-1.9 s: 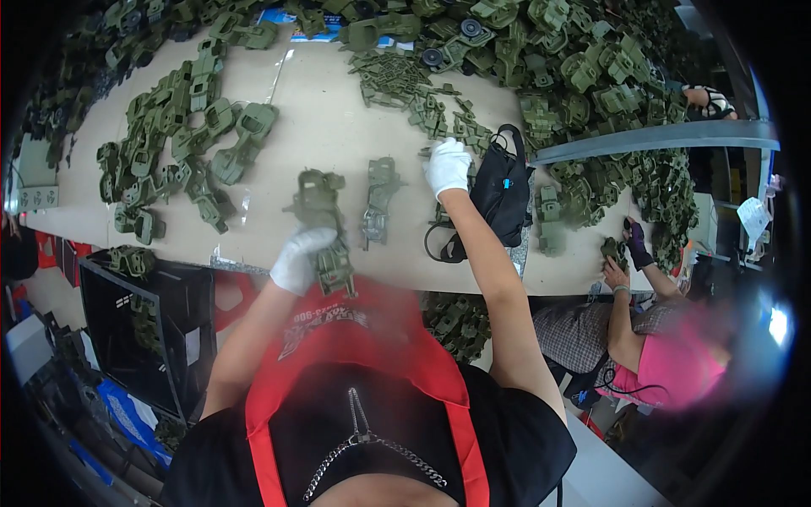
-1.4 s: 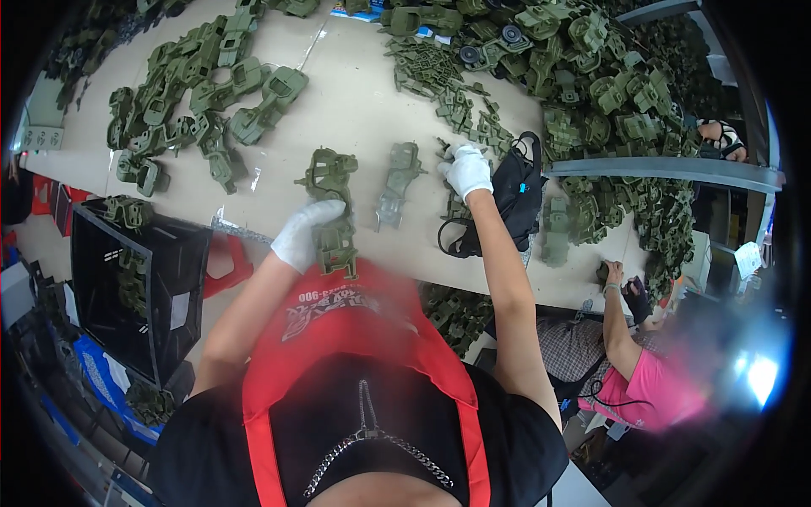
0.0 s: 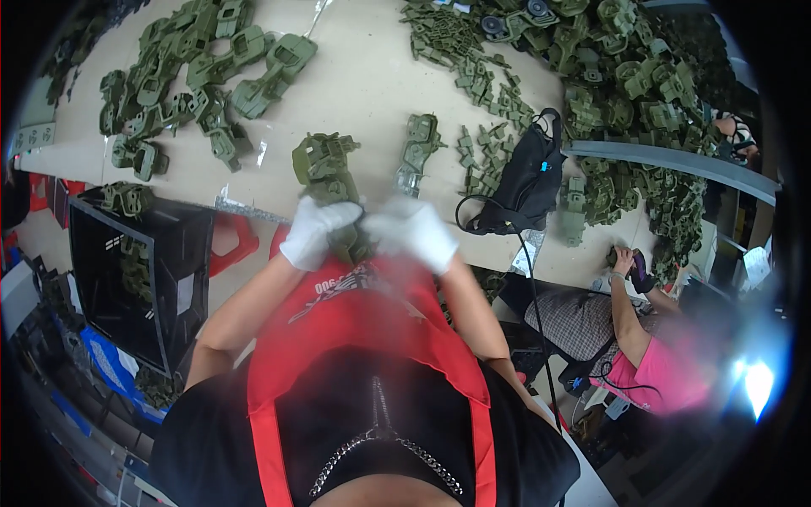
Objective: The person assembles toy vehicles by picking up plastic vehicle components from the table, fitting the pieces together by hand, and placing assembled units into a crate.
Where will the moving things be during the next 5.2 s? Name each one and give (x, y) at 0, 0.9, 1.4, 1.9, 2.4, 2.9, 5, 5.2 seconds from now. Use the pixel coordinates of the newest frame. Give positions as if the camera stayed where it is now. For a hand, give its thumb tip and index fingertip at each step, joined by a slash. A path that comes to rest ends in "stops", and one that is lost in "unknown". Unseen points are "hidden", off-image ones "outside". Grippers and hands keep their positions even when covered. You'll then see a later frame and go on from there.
green toy vehicle chassis: (333, 193) (302, 183) (324, 176) (334, 169) (383, 245) (357, 241) (615, 200) (609, 203)
green toy vehicle body shell: (417, 155) (375, 149) (332, 158) (337, 156) (390, 236) (369, 224) (615, 197) (608, 201)
left hand: (349, 217)/(355, 203) (278, 177)/(303, 157) (351, 183)/(349, 141) (349, 197)/(359, 163) (375, 281)/(369, 213) (380, 248)/(368, 218) (468, 176)/(473, 127) (340, 132)/(326, 104)
right hand: (370, 231)/(375, 225) (382, 137)/(382, 115) (354, 162)/(357, 137) (388, 183)/(394, 139) (407, 274)/(394, 212) (395, 216)/(386, 184) (613, 200)/(620, 192) (615, 194)/(613, 183)

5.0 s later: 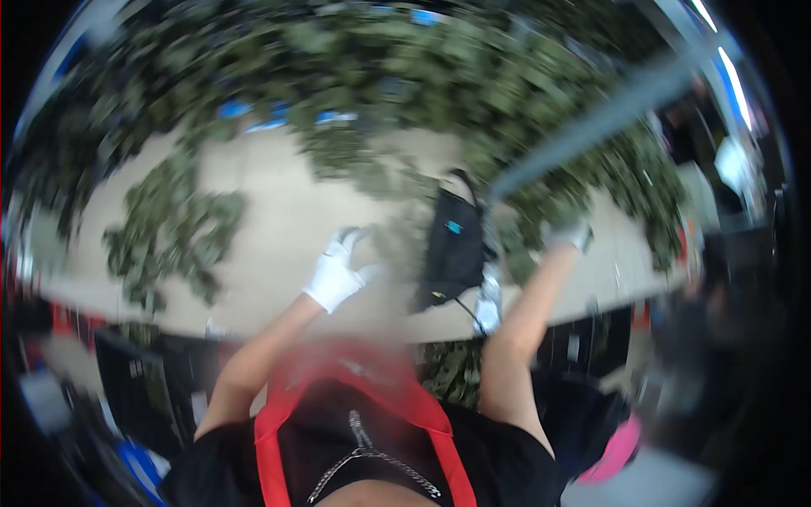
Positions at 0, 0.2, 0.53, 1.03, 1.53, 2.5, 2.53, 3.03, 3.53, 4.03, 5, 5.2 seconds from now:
green toy vehicle chassis: (561, 218) (568, 223) (537, 221) hidden hidden hidden hidden hidden hidden hidden hidden hidden
green toy vehicle body shell: (561, 215) (566, 221) (535, 218) hidden hidden hidden hidden hidden hidden hidden hidden hidden
green toy vehicle chassis: (218, 231) (218, 231) (221, 226) (278, 268) (272, 287) (285, 312) (285, 312) (292, 303) (296, 300) (306, 295) (284, 309) (276, 312)
green toy vehicle body shell: (218, 227) (218, 227) (222, 222) (278, 257) (314, 262) (328, 256) stops
left hand: (373, 267)/(361, 225) (277, 260)/(262, 242) (232, 246)/(220, 227) (263, 285)/(228, 235) (255, 283)/(281, 277) (304, 304)/(298, 274) (305, 305)/(298, 275) (317, 308)/(300, 280) (318, 312)/(303, 284) (309, 295)/(311, 272) (295, 313)/(302, 306) (294, 321)/(300, 310)
right hand: (559, 219)/(564, 207) (568, 211)/(564, 201) (526, 189)/(536, 187) (292, 287)/(294, 242) (312, 276)/(335, 263) (314, 282)/(321, 272) (315, 280)/(322, 269) (316, 275)/(324, 268) (323, 277)/(329, 274) (379, 222)/(392, 216) (327, 339)/(330, 331) (314, 347)/(322, 338)

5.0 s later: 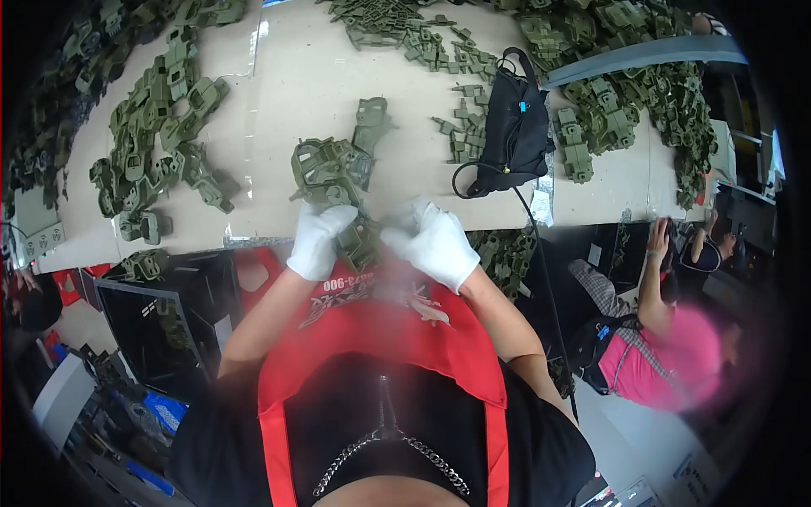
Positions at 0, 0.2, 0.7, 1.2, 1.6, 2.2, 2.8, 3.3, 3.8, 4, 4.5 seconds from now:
green toy vehicle chassis: (335, 198) (326, 203) (322, 204) (300, 198) (307, 205) (299, 198) (297, 192) (358, 239) (344, 232) (360, 227) (337, 236)
green toy vehicle body shell: (367, 139) (367, 139) (367, 139) (374, 128) (346, 137) (297, 180) (297, 180) (356, 231) (347, 217) (357, 220) (332, 231)
left hand: (342, 203)/(350, 193) (340, 213)/(347, 198) (343, 220)/(342, 197) (291, 192)/(295, 172) (305, 204)/(306, 176) (317, 192)/(314, 165) (304, 210)/(309, 198) (357, 268)/(337, 217) (348, 256)/(320, 200) (338, 262)/(311, 201) (352, 258)/(339, 218)
right hand: (390, 231)/(391, 221) (370, 243)/(378, 231) (356, 224)/(367, 222) (370, 138)/(377, 140) (359, 144)/(359, 121) (320, 183)/(312, 159) (339, 188)/(341, 149) (372, 256)/(349, 203) (378, 217)/(368, 178) (415, 209)/(407, 179) (342, 251)/(337, 210)

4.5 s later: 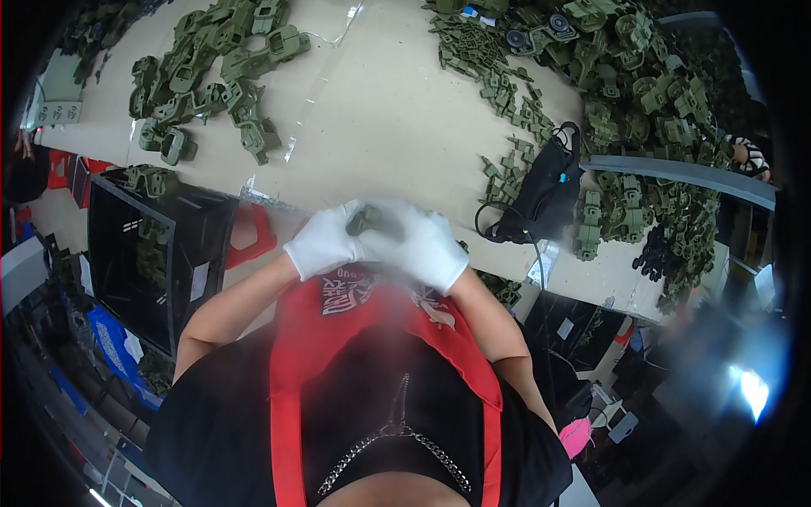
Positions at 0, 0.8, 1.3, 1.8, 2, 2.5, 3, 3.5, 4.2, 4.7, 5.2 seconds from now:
green toy vehicle chassis: (373, 226) (391, 221) (664, 239) (695, 103) hidden hidden hidden hidden hidden hidden hidden
green toy vehicle body shell: (373, 219) (403, 217) (667, 237) (695, 101) hidden hidden hidden hidden hidden hidden hidden
green toy vehicle chassis: (251, 124) (251, 124) (251, 124) (251, 124) (251, 124) (283, 115) (346, 172) (361, 160) (364, 184) (372, 186) (362, 178)
green toy vehicle body shell: (250, 120) (250, 120) (250, 120) (250, 120) (250, 120) (283, 108) (353, 161) (391, 130) stops
left hand: (380, 251)/(378, 210) (392, 241)/(407, 194) (500, 158)/(504, 110) (377, 151)/(365, 126) (340, 126)/(328, 103) (287, 115)/(293, 107) (345, 196)/(343, 156) (361, 149)/(378, 145) (383, 179)/(371, 145) (390, 188)/(374, 155) (369, 188)/(368, 167)
right hand: (375, 241)/(382, 202) (387, 250)/(406, 207) (670, 234)/(675, 230) (712, 144)/(713, 145) (735, 158)/(735, 159) (568, 143)/(584, 123) (366, 198)/(368, 160) (479, 94)/(487, 98) (398, 154)/(409, 145) (399, 156)/(404, 149) (489, 103)/(504, 104)

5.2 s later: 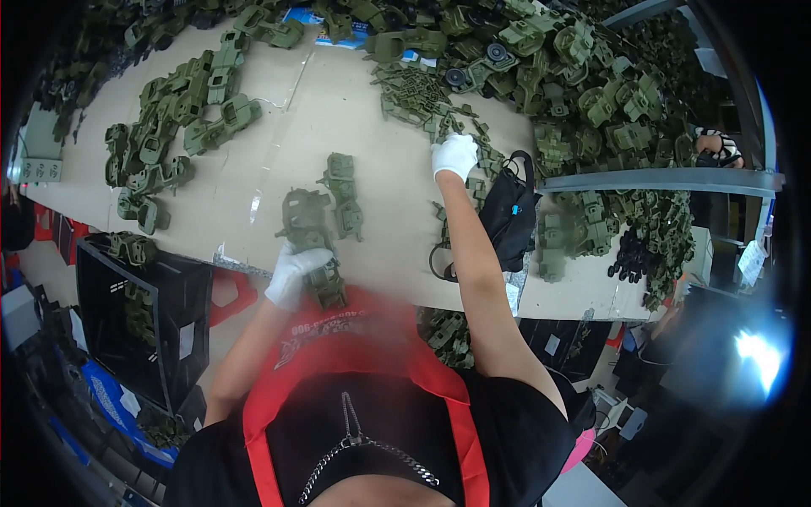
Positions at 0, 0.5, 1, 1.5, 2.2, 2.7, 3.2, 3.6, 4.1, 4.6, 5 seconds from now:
green toy vehicle chassis: (313, 246) (299, 261) (289, 268) (289, 269) (268, 260) (270, 270) (269, 276) (265, 264) (261, 264) (262, 296) (265, 274)
green toy vehicle body shell: (343, 195) (343, 195) (343, 195) (343, 195) (343, 195) (343, 195) (343, 195) (343, 195) (312, 242) (295, 252) (291, 223)
left hand: (323, 252)/(321, 231) (314, 251)/(318, 247) (315, 266)/(312, 253) (316, 286)/(322, 282) (289, 248)/(293, 242) (298, 269)/(297, 252) (305, 289)/(302, 262) (291, 257)/(291, 242) (268, 247)/(283, 219) (270, 274)/(292, 222) (295, 237)/(298, 190)
right hand: (434, 145)/(450, 143) (358, 284)/(357, 270) (342, 294)/(349, 284) (335, 289)/(341, 286) (339, 264)/(335, 238) (328, 298)/(331, 289) (325, 292)/(333, 290) (333, 241)/(339, 235) (329, 232)/(322, 207) (314, 249)/(308, 225) (304, 226)/(312, 183)

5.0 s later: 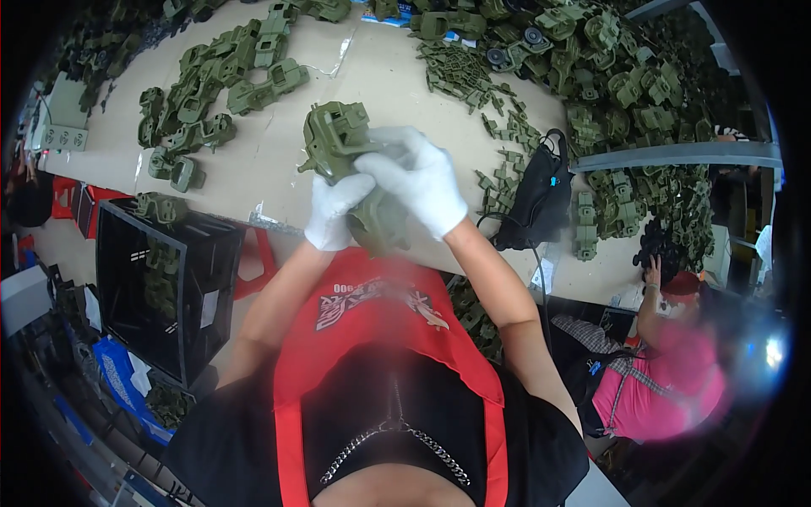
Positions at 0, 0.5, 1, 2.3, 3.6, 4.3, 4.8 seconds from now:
green toy vehicle chassis: (350, 185) (380, 142) (339, 248) (393, 244) (402, 252) (381, 255) (421, 194)
green toy vehicle body shell: (355, 167) (370, 144) (326, 246) (392, 234) (401, 245) (379, 247) (432, 186)
left hand: (361, 178)/(361, 139) (381, 214)/(381, 194) (350, 283)/(334, 245) (401, 270)/(392, 223) (380, 261)/(370, 217) (386, 270)/(382, 236) (420, 217)/(423, 153)
right hand: (370, 168)/(378, 131) (414, 158)/(402, 119) (358, 252)/(330, 202) (397, 238)/(401, 208) (458, 232)/(467, 214) (391, 259)/(397, 232) (413, 222)/(432, 195)

